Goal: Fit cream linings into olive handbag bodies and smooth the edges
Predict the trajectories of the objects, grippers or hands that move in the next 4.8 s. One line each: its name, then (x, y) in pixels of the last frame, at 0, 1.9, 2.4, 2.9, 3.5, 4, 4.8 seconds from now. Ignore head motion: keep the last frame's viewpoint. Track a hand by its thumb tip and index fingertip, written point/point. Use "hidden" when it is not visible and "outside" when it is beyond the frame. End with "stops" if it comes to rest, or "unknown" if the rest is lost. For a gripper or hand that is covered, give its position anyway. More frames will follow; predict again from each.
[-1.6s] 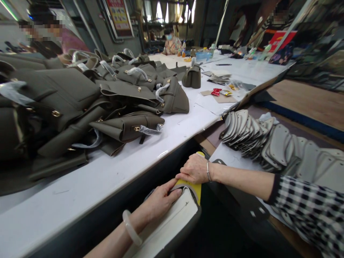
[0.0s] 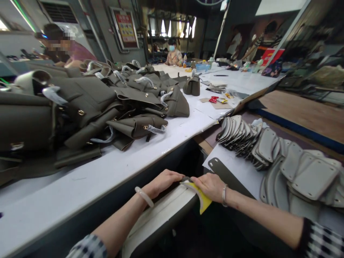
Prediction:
yellow scraper with curved notch: (202, 195) (128, 214) (119, 216) (117, 220) (120, 219) (126, 216) (136, 221)
olive handbag with cream lining: (161, 216) (173, 205) (165, 208) (153, 212) (148, 214) (146, 216) (146, 226)
left hand: (183, 178)/(187, 179) (142, 208)/(146, 210) unknown
right hand: (191, 175)/(201, 190) (108, 227)/(124, 209) (100, 245)/(117, 218) (98, 248)/(114, 224) (99, 248)/(115, 225) (107, 244)/(120, 222) (113, 238)/(132, 219)

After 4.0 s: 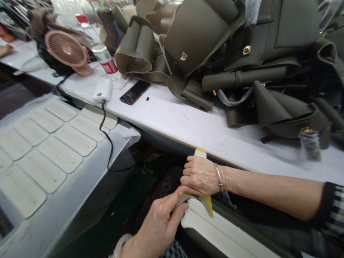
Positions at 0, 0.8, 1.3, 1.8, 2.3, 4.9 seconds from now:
yellow scraper with curved notch: (199, 191) (208, 212) (222, 188) (198, 181) (197, 184) (183, 249)
olive handbag with cream lining: (228, 235) outside (234, 255) (238, 254) (238, 257) hidden
left hand: (187, 204)/(193, 189) (188, 197)/(199, 197) (189, 197)/(197, 188) (190, 200)/(198, 186) (189, 199)/(197, 189) unknown
right hand: (178, 191)/(189, 185) (186, 197)/(199, 197) (221, 180)/(217, 192) (189, 195)/(186, 185) (190, 197)/(184, 184) (190, 239)/(166, 223)

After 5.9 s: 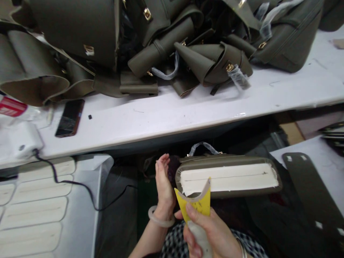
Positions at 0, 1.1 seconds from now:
yellow scraper with curved notch: (196, 211) (201, 202)
olive handbag with cream lining: (228, 178) (235, 175)
right hand: (188, 200)/(176, 214) (189, 198)/(181, 228)

